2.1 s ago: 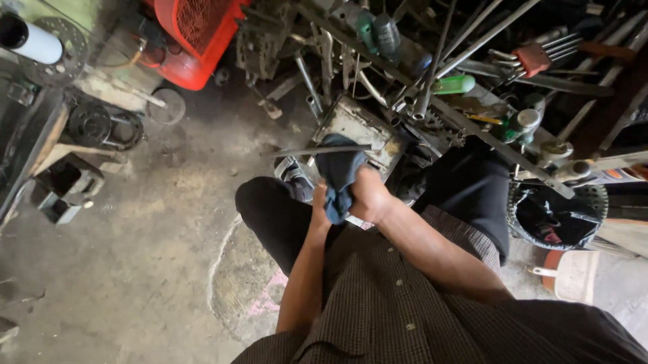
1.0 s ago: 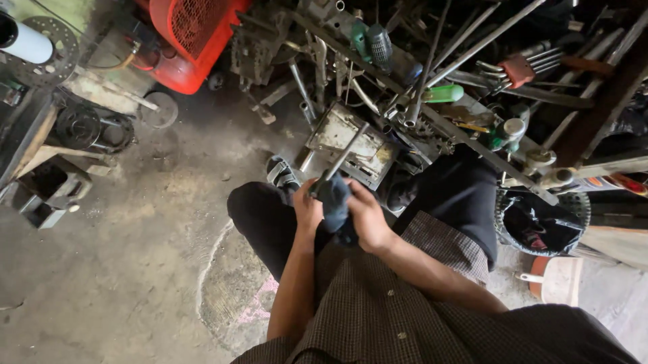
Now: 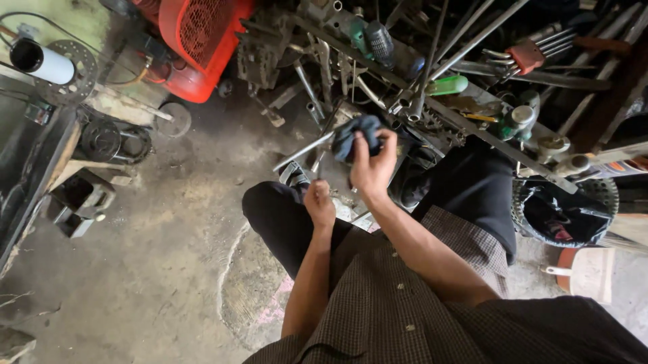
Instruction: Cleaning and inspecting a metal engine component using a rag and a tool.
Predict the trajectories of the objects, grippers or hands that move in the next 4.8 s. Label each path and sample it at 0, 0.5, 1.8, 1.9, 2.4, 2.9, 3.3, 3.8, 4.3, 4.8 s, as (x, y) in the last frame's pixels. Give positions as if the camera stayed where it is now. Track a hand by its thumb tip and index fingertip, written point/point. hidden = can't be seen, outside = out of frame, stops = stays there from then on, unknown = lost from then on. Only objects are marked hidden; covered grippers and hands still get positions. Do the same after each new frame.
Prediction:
dark blue rag: (355, 138) (309, 165) (370, 153) (353, 165) (332, 160) (320, 192) (355, 118) (334, 162) (317, 178) (328, 184)
steel T-handle socket wrench: (317, 165) (329, 161) (309, 170) (324, 174) (322, 175) (322, 186) (334, 191) (303, 181) (310, 181) (310, 196)
left hand: (321, 184)/(327, 188) (336, 179)/(333, 168) (310, 185)/(323, 200) (324, 187)/(330, 197) (335, 197)/(325, 195) (330, 199)/(327, 187) (332, 209)/(328, 206) (304, 190)/(320, 196) (320, 192)/(325, 188) (297, 201)/(305, 211)
right hand: (355, 137)/(368, 138) (307, 164)/(322, 155) (383, 139)/(382, 138) (360, 153)/(361, 151) (331, 150)/(343, 142) (319, 182)/(326, 168) (352, 117)/(362, 119) (332, 162)/(337, 160) (316, 180)/(323, 170) (325, 183)/(326, 179)

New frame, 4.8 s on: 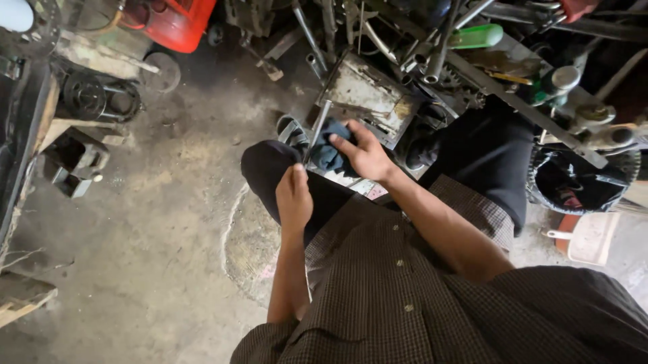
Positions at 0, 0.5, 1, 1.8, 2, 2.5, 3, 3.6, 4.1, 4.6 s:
dark blue rag: (332, 149) (323, 177) (328, 174) (323, 179) (342, 160) (326, 197) (329, 214) (323, 194) (352, 150) (319, 193)
steel T-handle socket wrench: (312, 162) (320, 175) (315, 178) (307, 202) (310, 205) (319, 183) (316, 187) (307, 186) (314, 184) (313, 184)
left hand: (298, 166)/(307, 177) (307, 184)/(311, 187) (306, 191)/(307, 197) (304, 217)/(296, 226) (302, 219)/(299, 226) (319, 197)/(298, 195) (318, 199)/(304, 186) (304, 195)/(298, 193) (302, 196)/(296, 192) (290, 187)/(284, 184)
right hand: (330, 148)/(330, 143) (320, 183)/(308, 159) (326, 170)/(322, 162) (329, 189)/(323, 168) (333, 177)/(333, 161) (332, 180)/(314, 189) (325, 188)/(314, 191) (318, 192)/(319, 182) (356, 149)/(359, 141) (322, 213)/(312, 192)

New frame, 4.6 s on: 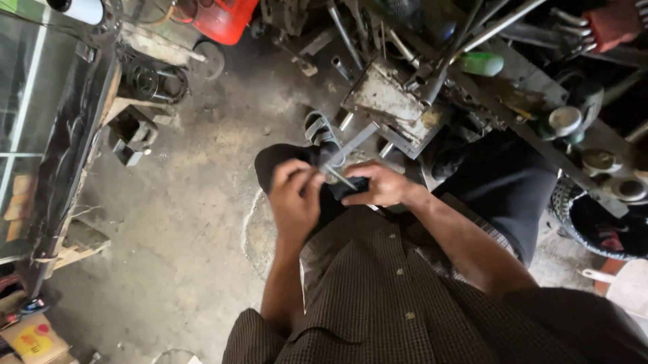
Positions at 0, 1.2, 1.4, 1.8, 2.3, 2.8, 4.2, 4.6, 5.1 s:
dark blue rag: (346, 184) (366, 176) (359, 176) (353, 193) (376, 162) (382, 164) (379, 162) (376, 169) (375, 170)
steel T-handle socket wrench: (339, 174) (268, 145) (255, 148) (230, 139) (400, 2) outside (455, 5) stops
left hand: (317, 176)/(311, 172) (251, 146)/(278, 149) (248, 152)/(276, 151) (240, 141)/(264, 142) (402, 46)/(405, 25) (473, 1)/outside (314, 106)/(313, 111) (278, 169)/(271, 161) (269, 159)/(269, 161)
right hand: (348, 204)/(340, 182) (364, 171)/(356, 165) (365, 164)/(358, 161) (360, 185)/(350, 169) (376, 159)/(380, 145) (384, 163)/(382, 147) (377, 164)/(373, 150) (372, 168)/(371, 154) (371, 169)/(372, 155)

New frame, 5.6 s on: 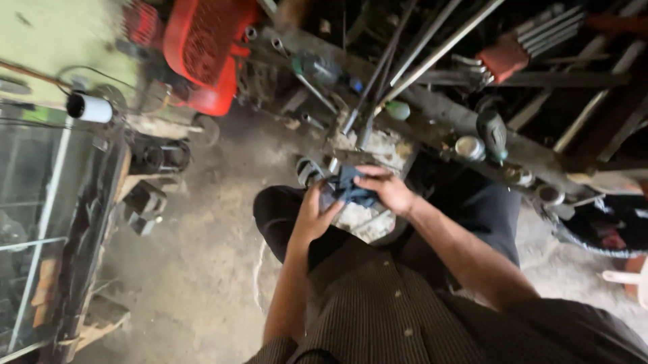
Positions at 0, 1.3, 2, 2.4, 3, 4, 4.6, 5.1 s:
dark blue rag: (344, 188) (327, 182) (327, 196) (352, 189) (356, 184) (364, 187) (340, 200) (339, 216)
dark steel T-handle socket wrench: hidden hidden hidden hidden outside outside (310, 201) (330, 205)
left hand: (339, 200)/(326, 179) (311, 172)/(303, 172) (294, 173)/(297, 167) (280, 135)/(270, 127) outside (55, 100)/(104, 99) (296, 229)/(306, 239) (311, 227)/(320, 239)
right hand: (358, 178)/(349, 172) (347, 205)/(347, 165) (362, 195)/(348, 187) (366, 186)/(354, 183) (367, 177)/(356, 175) (377, 180)/(364, 175) (347, 184)/(338, 178) (345, 206)/(333, 196)

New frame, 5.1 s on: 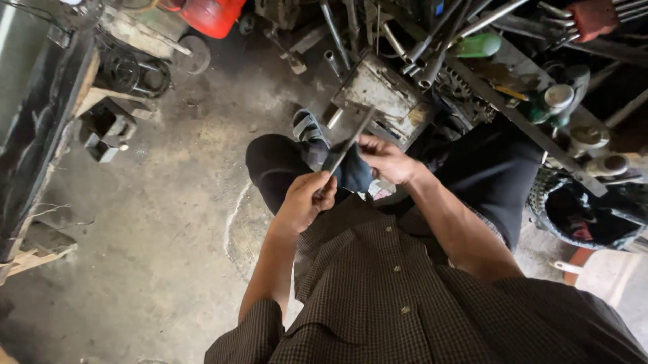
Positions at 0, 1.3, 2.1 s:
dark blue rag: (350, 167) (354, 149) (333, 156)
dark steel T-handle socket wrench: (346, 152) (349, 152) (334, 149)
left hand: (325, 172)/(332, 187) (327, 113)/(320, 123) (317, 156)/(325, 173)
right hand: (360, 157)/(347, 144) (335, 155)/(332, 143) (335, 155)/(335, 141)

